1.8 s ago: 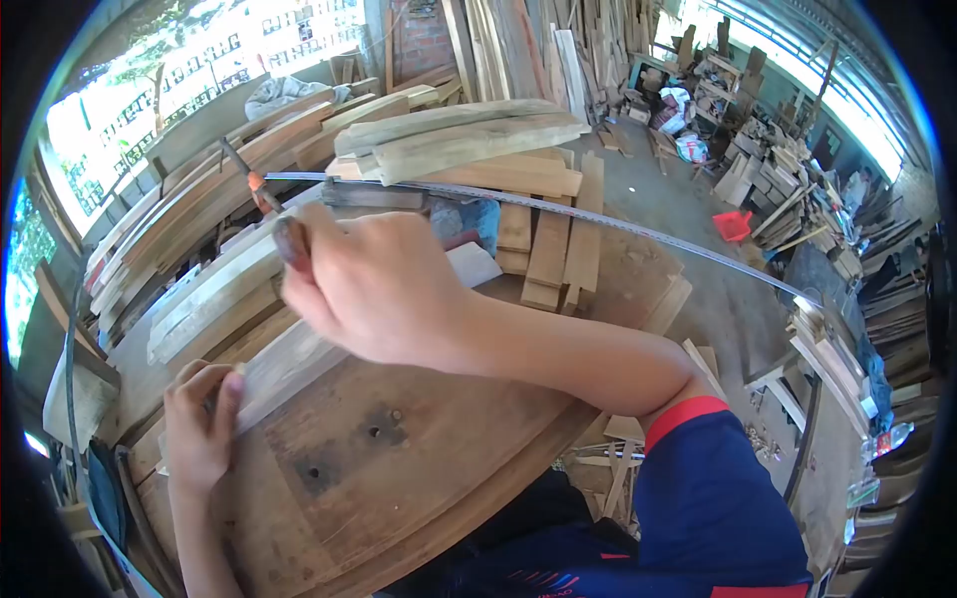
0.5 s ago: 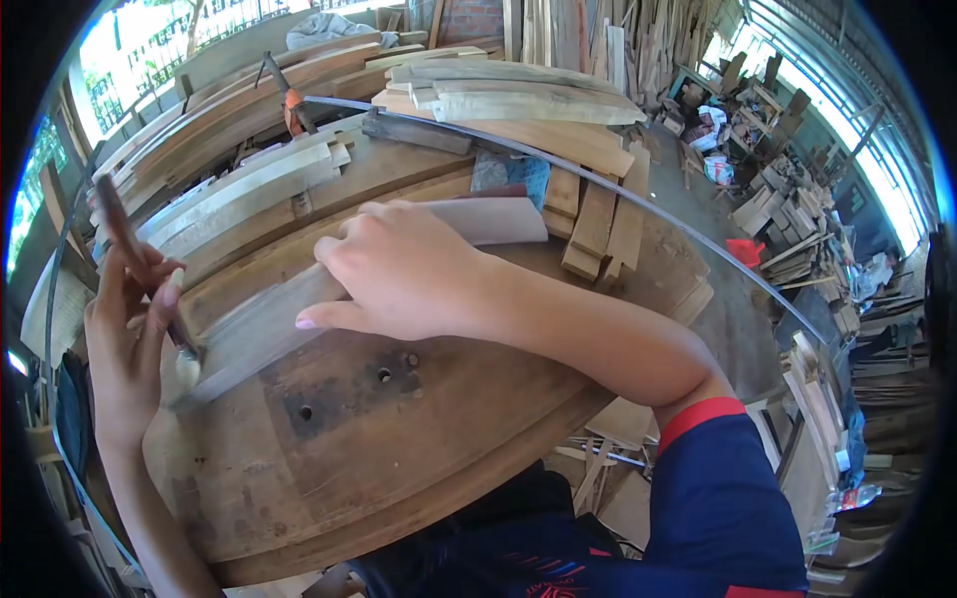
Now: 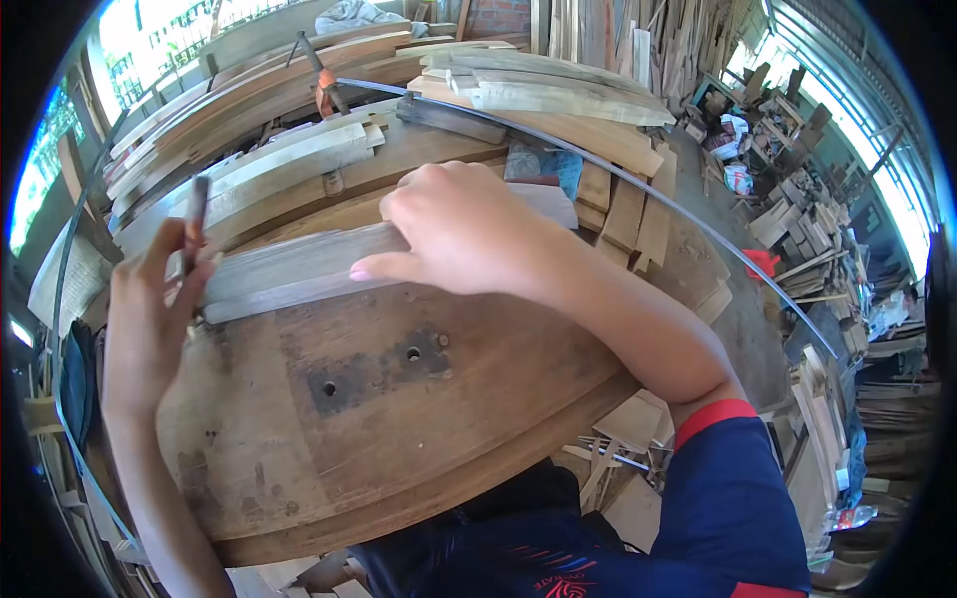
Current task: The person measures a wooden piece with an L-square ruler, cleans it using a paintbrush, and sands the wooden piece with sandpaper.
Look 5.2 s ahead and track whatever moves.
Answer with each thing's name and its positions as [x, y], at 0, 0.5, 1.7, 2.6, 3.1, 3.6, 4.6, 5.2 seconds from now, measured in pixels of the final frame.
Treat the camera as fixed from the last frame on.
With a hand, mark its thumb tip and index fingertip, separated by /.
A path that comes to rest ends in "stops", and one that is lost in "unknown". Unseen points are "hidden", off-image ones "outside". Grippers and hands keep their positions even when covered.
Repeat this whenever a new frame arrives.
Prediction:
wooden-handled paintbrush: [193, 262] [189, 247] [231, 267] [272, 193] [260, 257] [162, 264] [130, 277] [123, 294]
wooden piece with tenoned ends: [351, 262] [338, 263] [314, 278] [305, 262] [262, 311] stops
white-backed sandpaper sheet: [534, 206] [534, 206] [534, 206] hidden hidden hidden [507, 204] [440, 159]
left hand: [199, 267]/[194, 245] [201, 256]/[196, 235] [324, 298]/[294, 207] [252, 259]/[245, 279] [309, 293]/[260, 195] [188, 267]/[176, 258] [119, 269]/[132, 226] [262, 277]/[254, 228]
right hand: [361, 282]/[422, 239] [333, 281]/[372, 236] [291, 191]/[316, 218] [360, 150]/[364, 158] [347, 132]/[370, 153] [354, 272]/[357, 214] [476, 187]/[476, 159] [400, 168]/[419, 128]

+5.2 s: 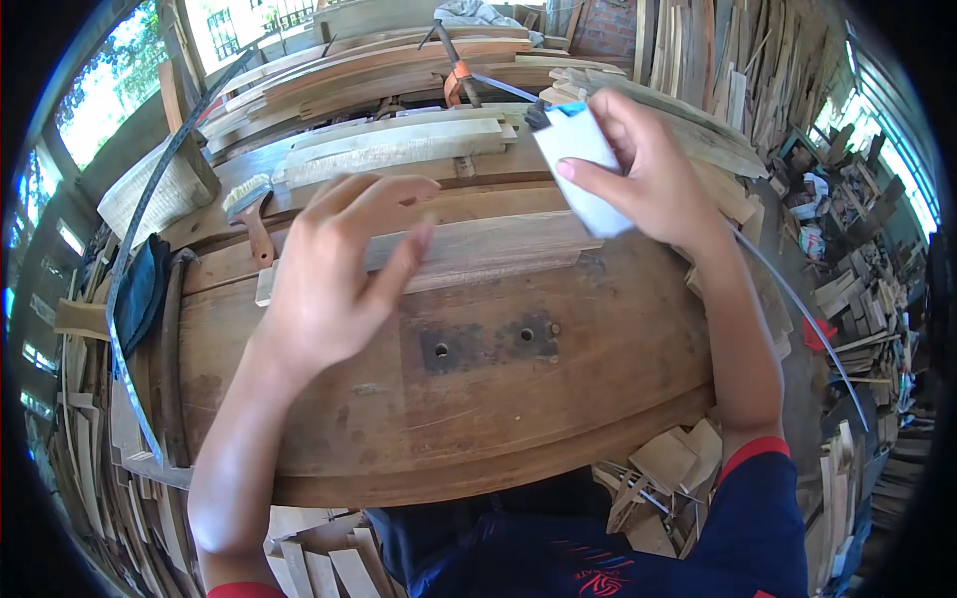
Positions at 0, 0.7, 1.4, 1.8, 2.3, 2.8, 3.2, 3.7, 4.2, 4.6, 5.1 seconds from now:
wooden piece with tenoned ends: [441, 254] [441, 254] [441, 254] [441, 254] [441, 254] [453, 247] [452, 250] [452, 252] [403, 264] [293, 289] [298, 281]
white-backed sandpaper sheet: [586, 170] [484, 233] [462, 211] [466, 228] [483, 256] [520, 240] [517, 241] [519, 245] [492, 259] [481, 266] [480, 266]
left hand: [420, 230]/[420, 184] [478, 251]/[457, 194] [399, 204]/[366, 136] [399, 221]/[403, 179] [440, 260]/[430, 215] [415, 281]/[405, 226] [410, 287]/[399, 230] [405, 295]/[417, 204] [448, 283]/[457, 238] [437, 286]/[445, 245] [434, 285]/[418, 269]
right hand: [558, 169]/[575, 139] [480, 228]/[488, 174] [501, 201]/[514, 144] [507, 218]/[500, 169] [506, 234]/[504, 179] [538, 246]/[501, 204] [532, 258]/[506, 213] [521, 261]/[502, 218] [577, 160]/[580, 56] [530, 93]/[541, 32] [493, 58]/[507, 10]

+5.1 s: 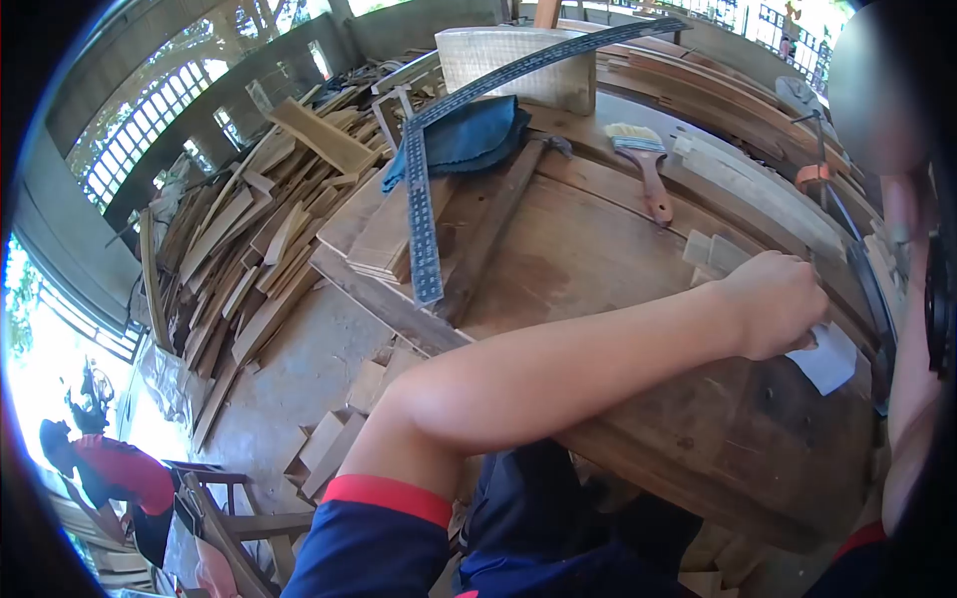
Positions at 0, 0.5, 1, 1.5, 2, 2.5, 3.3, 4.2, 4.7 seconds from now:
wooden piece with tenoned ends: [728, 266] [731, 263] [848, 336] [859, 353] [853, 357] [856, 366] [869, 381] [868, 378] [883, 385]
white-backed sandpaper sheet: [822, 354] [823, 348] [834, 351] [835, 354] [830, 352] [774, 287] [813, 323] [817, 320] [836, 333]
left hand: [797, 346]/[792, 326] [798, 341]/[817, 317] [805, 344]/[834, 323] [809, 343]/[840, 322] [810, 350]/[843, 321] [750, 335]/[780, 261] [779, 399]/[812, 294] [779, 409]/[812, 300] [793, 425]/[837, 320]

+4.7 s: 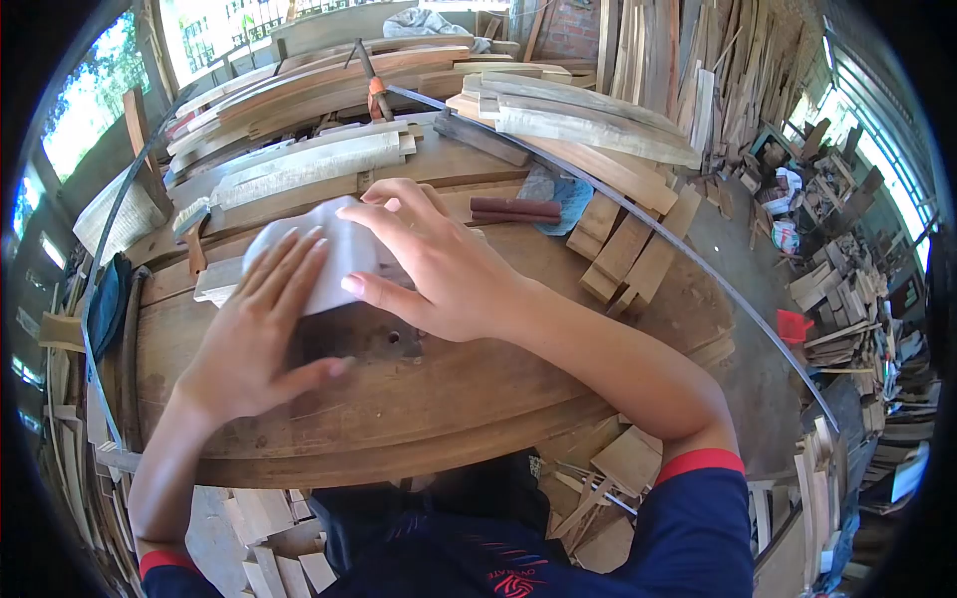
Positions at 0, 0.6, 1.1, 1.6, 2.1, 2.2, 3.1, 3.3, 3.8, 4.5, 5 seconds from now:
wooden piece with tenoned ends: [366, 259] [337, 261] [343, 262] [343, 261] [347, 259] [350, 260] [340, 265] [348, 252] [326, 275] [314, 278] [314, 277]
white-backed sandpaper sheet: [317, 256] [330, 260] [356, 264] [365, 251] [376, 248] [378, 251] [379, 244] [382, 242] [362, 264] [363, 264] [368, 269]
left hand: [339, 365]/[315, 242] [363, 364]/[347, 242] [376, 367]/[370, 244] [388, 357]/[386, 241] [393, 351]/[398, 237] [368, 343]/[364, 232] [406, 330]/[400, 247] [335, 282]/[341, 229] [329, 312]/[322, 228] [337, 314]/[311, 225] [315, 302]/[284, 265]
right hand: [350, 290]/[350, 213] [350, 275]/[350, 208] [356, 263]/[356, 205] [356, 256]/[360, 204] [363, 250]/[364, 209] [363, 255]/[365, 214] [366, 245]/[360, 209] [381, 264]/[357, 224] [388, 269]/[366, 245] [387, 276]/[370, 236] [393, 276]/[373, 248]

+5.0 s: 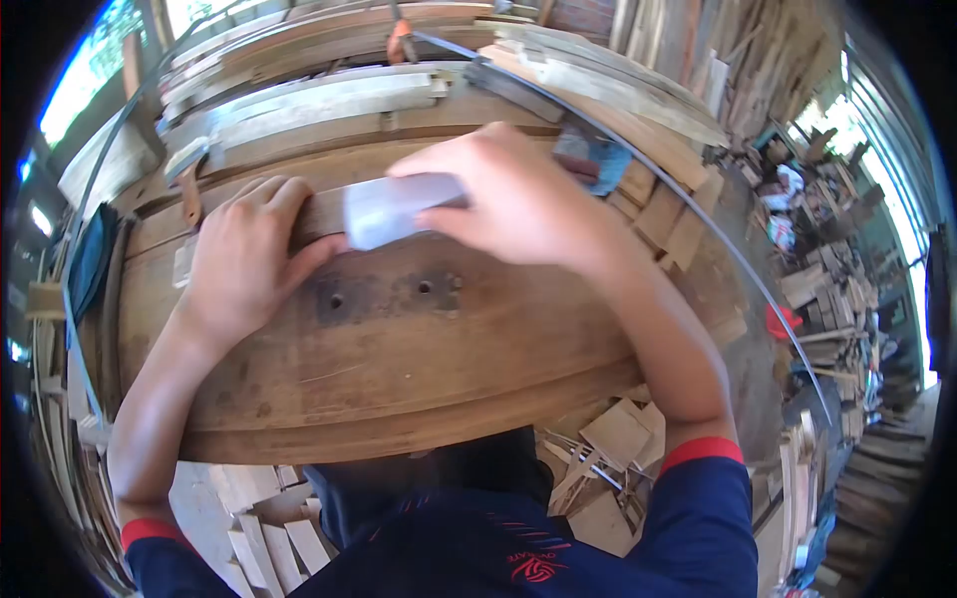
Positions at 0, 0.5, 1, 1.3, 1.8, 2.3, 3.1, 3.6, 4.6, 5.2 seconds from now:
wooden piece with tenoned ends: [332, 217] [352, 214] [333, 235] [321, 240] [342, 244] [346, 258] [360, 250] [360, 250] [360, 250] [351, 246]
white-backed sandpaper sheet: [404, 208] [456, 194] [468, 227] [402, 228] [409, 231] [392, 249] [394, 243] [359, 238] [351, 248] [272, 243]
left hand: [334, 244]/[299, 201] [339, 246]/[300, 203] [335, 264]/[329, 189] [334, 283]/[360, 174] [379, 327]/[403, 206] [339, 351]/[341, 225] [334, 303]/[333, 224] [280, 260]/[305, 210] [276, 263]/[297, 219] [280, 340]/[251, 228]
right hand: [432, 217]/[411, 185] [473, 207]/[455, 169] [467, 244]/[446, 192] [426, 252]/[401, 196] [414, 259]/[396, 181] [442, 297]/[407, 178] [430, 245]/[391, 169] [407, 245]/[380, 182] [397, 249]/[376, 195] [416, 255]/[391, 194]

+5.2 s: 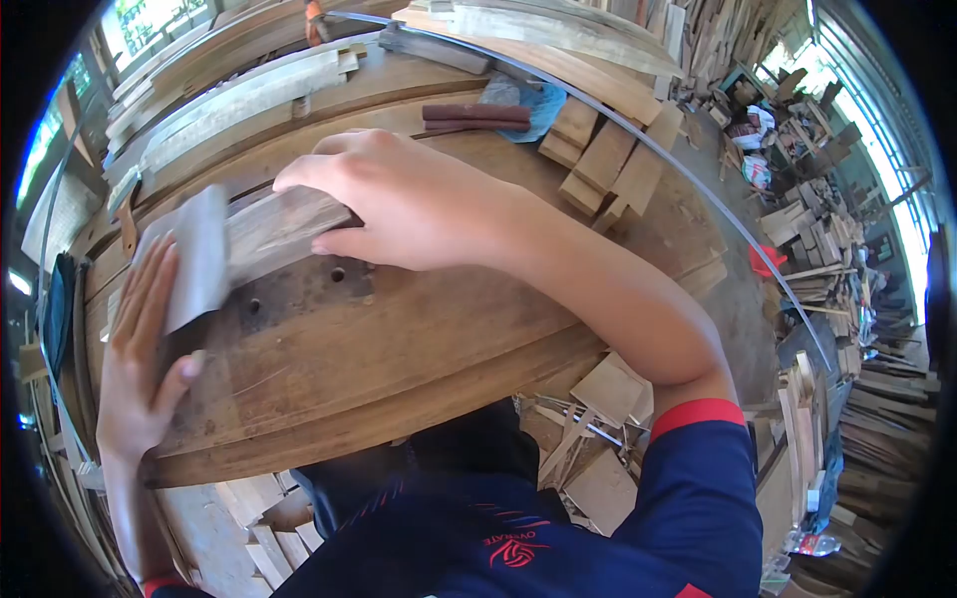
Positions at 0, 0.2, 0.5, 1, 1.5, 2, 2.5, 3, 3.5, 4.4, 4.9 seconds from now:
wooden piece with tenoned ends: [247, 248] [242, 251] [244, 255] [227, 264] [250, 250] [262, 247] [274, 241] [277, 231] [264, 236] [250, 248] [200, 267]
white-backed sandpaper sheet: [184, 262] [159, 267] [160, 277] [153, 282] [156, 271] [177, 271] [198, 271] [219, 251] [204, 237] [241, 242] [276, 231]
left hand: [204, 357]/[167, 250] [180, 348]/[146, 260] [177, 357]/[148, 266] [179, 366]/[144, 272] [172, 363]/[140, 264] [197, 378]/[159, 266] [217, 386]/[176, 265] [238, 371]/[194, 240] [247, 373]/[199, 236] [265, 371]/[225, 226] [212, 320]/[172, 208]
right hand: [319, 243]/[284, 183] [328, 240]/[292, 182] [342, 246]/[296, 180] [350, 246]/[305, 177] [377, 238]/[339, 173] [529, 66]/outside [470, 169]/[459, 55] [334, 243]/[311, 179] [331, 248]/[303, 178] [311, 243]/[261, 113] [293, 278]/[301, 207]

